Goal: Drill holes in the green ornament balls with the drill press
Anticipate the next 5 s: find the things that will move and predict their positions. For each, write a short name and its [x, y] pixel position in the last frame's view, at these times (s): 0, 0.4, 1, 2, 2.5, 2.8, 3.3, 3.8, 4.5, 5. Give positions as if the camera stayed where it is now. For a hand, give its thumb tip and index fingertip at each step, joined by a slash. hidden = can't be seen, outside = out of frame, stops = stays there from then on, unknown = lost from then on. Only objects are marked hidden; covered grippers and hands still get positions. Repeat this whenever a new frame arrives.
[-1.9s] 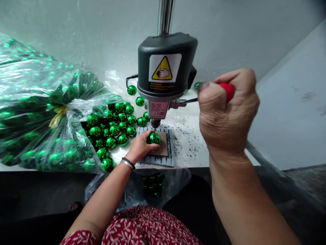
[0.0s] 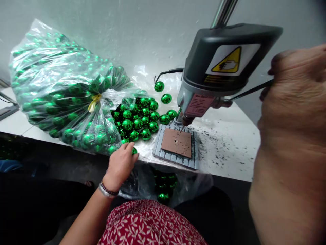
drill press feed lever with red knob: hidden [325, 63] [322, 60] outside outside [313, 93] [301, 107] [290, 118] [296, 112] [297, 112]
green ornament ball: [132, 150] [142, 152] [177, 140] [187, 134] [190, 135] stops
left hand: [138, 155]/[137, 145] [142, 159]/[140, 144] [169, 149]/[160, 132] [178, 141]/[174, 128] [182, 145]/[179, 129] [182, 145]/[179, 129] [182, 144]/[178, 128] stops

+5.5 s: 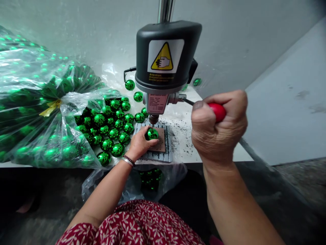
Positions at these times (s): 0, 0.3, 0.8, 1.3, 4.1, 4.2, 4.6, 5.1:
drill press feed lever with red knob: [215, 112] [211, 119] [203, 129] [227, 85] [228, 80] stops
green ornament ball: hidden hidden hidden hidden [120, 133] [125, 134] [141, 134] [148, 134]
left hand: [158, 140]/[152, 127] [158, 140]/[152, 127] [157, 140]/[152, 128] [157, 141]/[152, 130] [123, 136]/[119, 127] [127, 137]/[123, 128] [144, 137]/[142, 129] [151, 140]/[150, 127]
right hand: [198, 102]/[202, 109] [196, 110]/[200, 116] [190, 120]/[193, 120] [207, 82]/[207, 91] [204, 71]/[210, 74] [201, 72]/[206, 77] [207, 69]/[211, 80] [210, 68]/[211, 78]

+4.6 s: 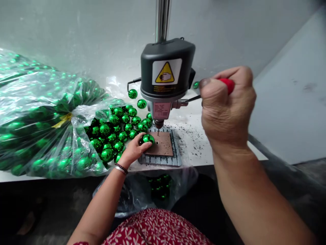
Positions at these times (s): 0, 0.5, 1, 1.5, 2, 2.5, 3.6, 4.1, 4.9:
drill press feed lever with red knob: [225, 86] [226, 86] [226, 86] [226, 89] [227, 89] [229, 89] [224, 104] [218, 116] [219, 111]
green ornament ball: [148, 140] [155, 140] [156, 139] [158, 139] [155, 137] [154, 136] [158, 140] stops
left hand: [151, 143]/[148, 135] [158, 145]/[155, 132] [160, 146]/[157, 132] [162, 146]/[158, 131] [158, 140]/[155, 130] [156, 137]/[154, 130] [163, 146]/[159, 132] stops
right hand: [205, 79]/[209, 87] [208, 78]/[209, 86] [209, 78]/[208, 87] [208, 82]/[208, 90] [209, 81]/[213, 90] [213, 81]/[220, 88] [207, 99]/[209, 103] [202, 111]/[205, 113] [204, 104]/[204, 107]

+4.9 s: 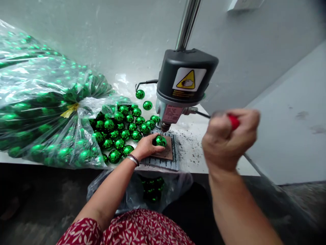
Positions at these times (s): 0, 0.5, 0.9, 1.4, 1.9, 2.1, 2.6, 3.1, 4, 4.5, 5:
drill press feed lever with red knob: [231, 122] [235, 112] [239, 105] [243, 95] [242, 95] [242, 96] [241, 96] [239, 111] [219, 138] [211, 143] [244, 91]
green ornament ball: [160, 142] [150, 192] hidden hidden hidden hidden hidden hidden hidden hidden hidden
green ornament ball: [128, 150] [128, 150] [130, 151] [146, 141] [153, 142] [154, 141] [160, 141] [161, 142] [161, 142] [161, 142] [160, 172]
left hand: [164, 148]/[161, 136] [150, 170]/[147, 152] [129, 157]/[132, 145] [146, 141]/[145, 135] [157, 147]/[152, 134] [158, 145]/[155, 135] [162, 148]/[160, 134] [164, 149]/[161, 134] [164, 150]/[161, 135] [164, 150]/[161, 136] [162, 181]/[161, 158]

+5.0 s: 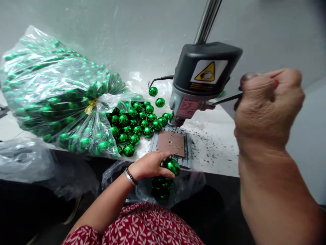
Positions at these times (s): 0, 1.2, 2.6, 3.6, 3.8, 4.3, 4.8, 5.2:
drill press feed lever with red knob: [273, 83] [271, 87] [273, 89] [263, 106] [258, 112] [251, 121] [230, 140] [270, 81]
green ornament ball: hidden [159, 140] [167, 134] [173, 138] [172, 138] [172, 139] [172, 139] [172, 154]
left hand: [173, 174]/[173, 154] [164, 145]/[160, 132] [171, 138]/[169, 129] [175, 146]/[173, 131] [175, 146]/[172, 131] [175, 146]/[172, 131] [175, 146]/[171, 131] [175, 163]/[173, 147]
right hand: [253, 73]/[246, 86] [250, 75]/[251, 88] [246, 77]/[259, 88] [243, 96]/[248, 103] [242, 105]/[243, 109] [238, 114]/[235, 119] [224, 129]/[222, 131] [258, 71]/[246, 85]

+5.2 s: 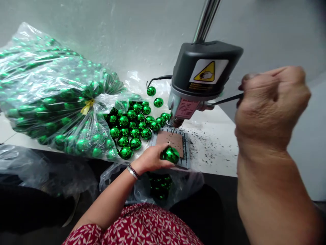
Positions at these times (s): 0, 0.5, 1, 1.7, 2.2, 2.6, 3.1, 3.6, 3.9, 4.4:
drill press feed lever with red knob: [270, 82] [239, 97] [277, 88] [274, 90] [271, 89] [272, 91] [266, 89] [270, 91] [271, 89] [269, 92]
green ornament ball: [126, 152] [128, 153] [138, 145] [150, 142] [165, 136] [166, 138] [142, 108] [177, 30] hidden hidden
left hand: [174, 165]/[171, 148] [127, 159]/[129, 146] [139, 152]/[135, 140] [148, 139]/[148, 134] [169, 141]/[162, 131] [170, 144]/[166, 131] [148, 111]/[142, 106] [173, 30]/[168, 27] [165, 56]/[157, 50] [142, 137]/[144, 131]
right hand: [258, 72]/[245, 86] [258, 76]/[246, 79] [255, 80]/[253, 89] [254, 79]/[245, 88] [248, 78]/[254, 88] [250, 78]/[255, 89] [254, 76]/[244, 91] [256, 80]/[252, 91] [257, 78]/[252, 88] [248, 80]/[243, 91]

